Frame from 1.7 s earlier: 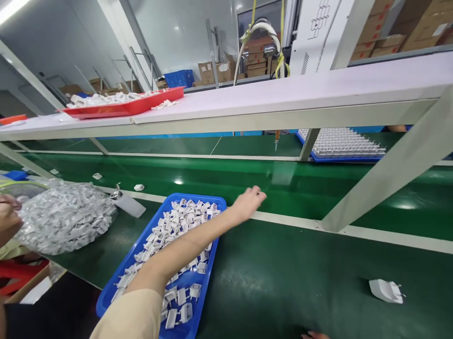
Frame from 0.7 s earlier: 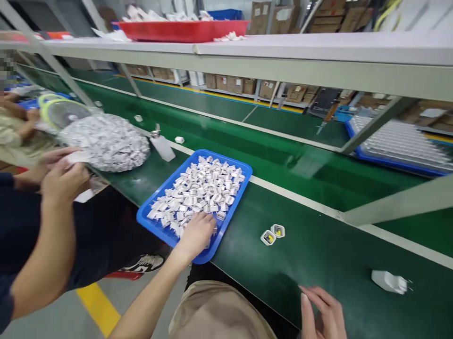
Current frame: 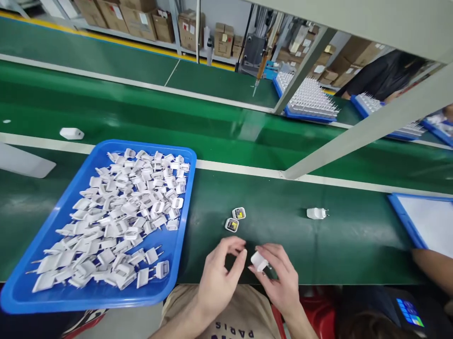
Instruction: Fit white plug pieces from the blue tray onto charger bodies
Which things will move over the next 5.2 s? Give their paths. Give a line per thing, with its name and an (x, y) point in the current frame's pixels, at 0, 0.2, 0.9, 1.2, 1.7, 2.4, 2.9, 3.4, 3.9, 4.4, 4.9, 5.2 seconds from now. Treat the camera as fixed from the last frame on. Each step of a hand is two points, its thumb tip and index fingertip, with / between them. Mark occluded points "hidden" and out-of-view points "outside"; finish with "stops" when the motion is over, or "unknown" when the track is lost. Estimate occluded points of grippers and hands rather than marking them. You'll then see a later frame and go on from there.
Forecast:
white charger body: (231, 225) (234, 226) (236, 241) (235, 241) (236, 241) (237, 240) (237, 239) (236, 240) (236, 241) (239, 238) (236, 233) (250, 242)
white two-pin plug piece: (259, 261) (257, 248) (237, 239) (238, 240) (238, 239) (239, 238) (238, 239) (237, 240) (239, 241) (238, 241) (236, 236) (250, 245)
left hand: (243, 249)/(241, 239) (235, 236)/(239, 222) (233, 242)/(238, 235) (235, 242)/(237, 236) (235, 241)/(237, 236) (235, 241)/(238, 234) (236, 241)/(239, 234) (237, 240)/(240, 235) (240, 243)/(243, 236) (241, 242)/(242, 235) (241, 236)/(235, 228) (256, 245)/(254, 233)
right hand: (255, 260)/(255, 247) (250, 252)/(254, 241) (237, 240)/(233, 232) (241, 239)/(237, 235) (242, 236)/(237, 236) (243, 234)/(238, 233) (243, 236)/(235, 236) (245, 237)/(238, 242) (256, 238)/(252, 222) (282, 239)/(281, 231) (282, 240)/(280, 232) (276, 243)/(275, 231)

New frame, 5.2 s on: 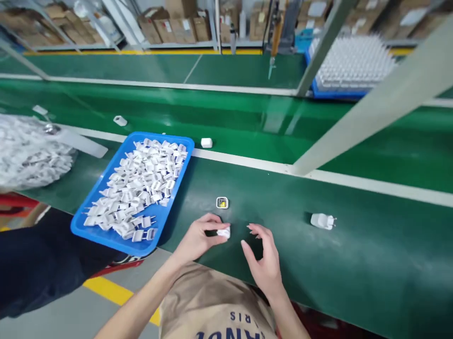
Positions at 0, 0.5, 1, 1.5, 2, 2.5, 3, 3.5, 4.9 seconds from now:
white charger body: (225, 231) (282, 233) (275, 232) stops
white charger body: (222, 202) (222, 202) (212, 222) (213, 228) (212, 228) (213, 227) (213, 220) (210, 225) (207, 225)
white charger body: (207, 143) (207, 143) (231, 147) (227, 196) (217, 198) stops
white two-pin plug piece: (222, 233) (285, 236) (281, 234) stops
white two-pin plug piece: hidden hidden hidden hidden hidden (179, 182) (218, 214) (209, 225) (206, 224)
left hand: (229, 235)/(231, 223) (229, 219)/(233, 200) (208, 227)/(216, 216) (211, 232)/(213, 220) (217, 237)/(212, 222) (222, 241)/(211, 222) (215, 226)/(212, 216) (217, 226)/(212, 220) (212, 224)/(212, 220)
right hand: (247, 237)/(249, 225) (273, 228)/(278, 218) (213, 143)/(218, 136) (210, 197)/(215, 190) (175, 188)/(175, 177) (172, 185)/(185, 180) (214, 218)/(223, 207) (206, 224)/(209, 224) (210, 222)/(205, 222)

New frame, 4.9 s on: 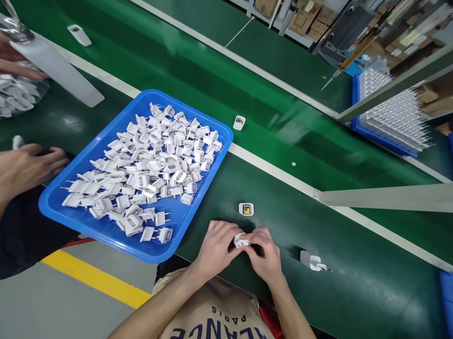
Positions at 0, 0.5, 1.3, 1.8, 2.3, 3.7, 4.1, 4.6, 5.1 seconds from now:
white charger body: (239, 240) (239, 240) (240, 243) (238, 242) (238, 243) (292, 251) (298, 254) (306, 259) (314, 263)
white charger body: (246, 209) (246, 209) (246, 209) (246, 209) (246, 209) (246, 209) (242, 209) (233, 231) hidden
white charger body: (239, 122) (239, 122) (239, 122) (239, 122) (239, 122) (303, 169) (252, 215) (240, 227) (237, 229)
white two-pin plug piece: (243, 242) (242, 243) (258, 247) (241, 243) (241, 243) (298, 256) (305, 259) (314, 263) (324, 268)
left hand: (248, 242)/(244, 235) (247, 243)/(244, 235) (247, 247)/(243, 238) (245, 243)/(243, 238) (248, 245)/(242, 238) (289, 263)/(288, 242) (239, 218)/(241, 204) (238, 237)/(238, 219) (236, 232)/(240, 221)
right hand: (245, 239)/(246, 241) (245, 242)/(241, 248) (259, 242)/(257, 234) (241, 248)/(241, 247) (243, 244)/(239, 243) (294, 171)/(300, 165) (249, 221)/(245, 208) (214, 216)/(206, 201) (201, 211)/(205, 213)

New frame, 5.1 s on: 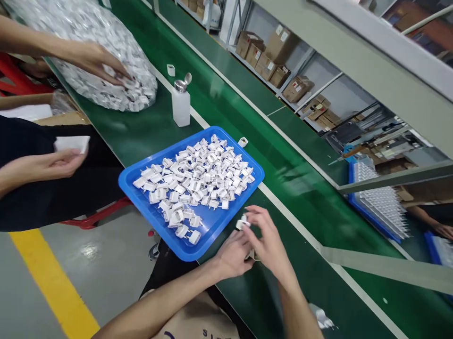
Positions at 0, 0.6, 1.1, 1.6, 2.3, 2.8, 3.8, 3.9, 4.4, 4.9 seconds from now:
white charger body: hidden hidden hidden hidden hidden (246, 256) (247, 269) (246, 265) (245, 255) hidden
white charger body: (253, 254) (257, 259) (255, 259) (256, 264) (255, 265) (317, 299) stops
white charger body: (243, 142) (243, 142) (243, 142) (243, 142) (243, 142) (243, 142) (243, 142) (243, 142) (266, 228) (257, 244)
white two-pin plug piece: (243, 223) (270, 267) (262, 259) (262, 266) (259, 267) (328, 305) stops
left hand: (251, 257)/(257, 247) (255, 259)/(260, 254) (254, 256)/(254, 257) (260, 263)/(257, 254) (260, 262)/(258, 254) (243, 259)/(250, 250) (247, 269)/(250, 262) (245, 267)/(249, 259) (241, 260)/(247, 247) (234, 248)/(243, 237)
right hand: (245, 224)/(245, 226) (269, 261)/(265, 249) (266, 257)/(265, 252) (267, 262)/(264, 259) (265, 263)/(259, 260) (279, 265)/(286, 253) (317, 242)/(321, 238) (305, 217)/(312, 213) (264, 227)/(267, 222) (198, 223)/(191, 218)

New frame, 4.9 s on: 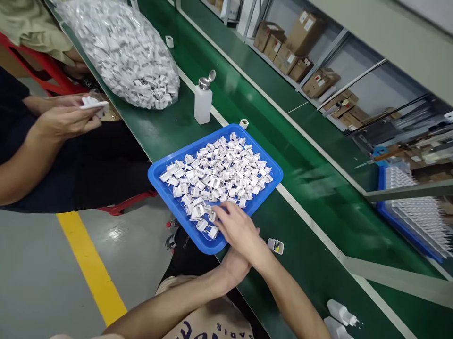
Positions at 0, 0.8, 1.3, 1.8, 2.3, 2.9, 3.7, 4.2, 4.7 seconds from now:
white charger body: (275, 246) (279, 247) (277, 248) (277, 249) (319, 273) (334, 300) hidden hidden (337, 302)
white charger body: (243, 123) (243, 123) (243, 123) (243, 123) (243, 123) (243, 123) (243, 123) (297, 182) (276, 221)
white two-pin plug piece: hidden (295, 255) (284, 249) (283, 249) (328, 278) hidden hidden hidden (347, 309)
left hand: (251, 247)/(260, 237) (273, 248)/(275, 247) (274, 250)/(273, 251) (274, 250)/(273, 251) (272, 255)/(276, 237) (264, 248)/(269, 239) (263, 251)/(267, 243) (263, 257)/(264, 245) (265, 259)/(263, 245)
right hand: (218, 220)/(212, 214) (298, 258)/(292, 248) (285, 250)/(284, 251) (283, 251)/(280, 253) (332, 272)/(330, 277) (331, 293)/(333, 292) (323, 270)/(337, 255) (297, 176)/(303, 174) (277, 220)/(275, 208)

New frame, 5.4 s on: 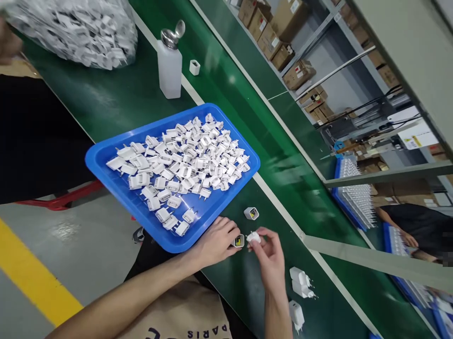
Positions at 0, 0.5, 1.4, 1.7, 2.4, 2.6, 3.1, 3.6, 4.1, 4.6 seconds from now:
white charger body: (239, 241) (237, 242) (237, 244) (238, 245) (237, 243) (241, 247) (300, 272) hidden hidden hidden
white charger body: (251, 214) (251, 214) (251, 214) (251, 214) (251, 214) (251, 214) (251, 214) (242, 224) (241, 231) (241, 238)
white two-pin plug piece: (254, 238) (242, 241) (241, 243) (241, 243) (242, 244) (247, 252) hidden hidden hidden hidden
white two-pin plug piece: hidden hidden hidden hidden hidden hidden hidden hidden (203, 199) (257, 236)
left hand: (238, 244)/(236, 239) (237, 243)/(235, 241) (238, 246)/(235, 242) (239, 246)/(236, 242) (238, 243)/(235, 241) (239, 251)/(241, 233) (238, 246)/(243, 235) (233, 232)/(240, 221) (238, 231)/(243, 228) (236, 237)/(241, 232)
right hand: (257, 236)/(259, 229) (240, 241)/(241, 234) (243, 243)/(241, 239) (242, 244)/(240, 239) (241, 242)/(239, 238) (248, 249)/(246, 246) (286, 249)/(290, 242) (251, 209)/(244, 202) (211, 197)/(212, 204) (256, 237)/(255, 231)

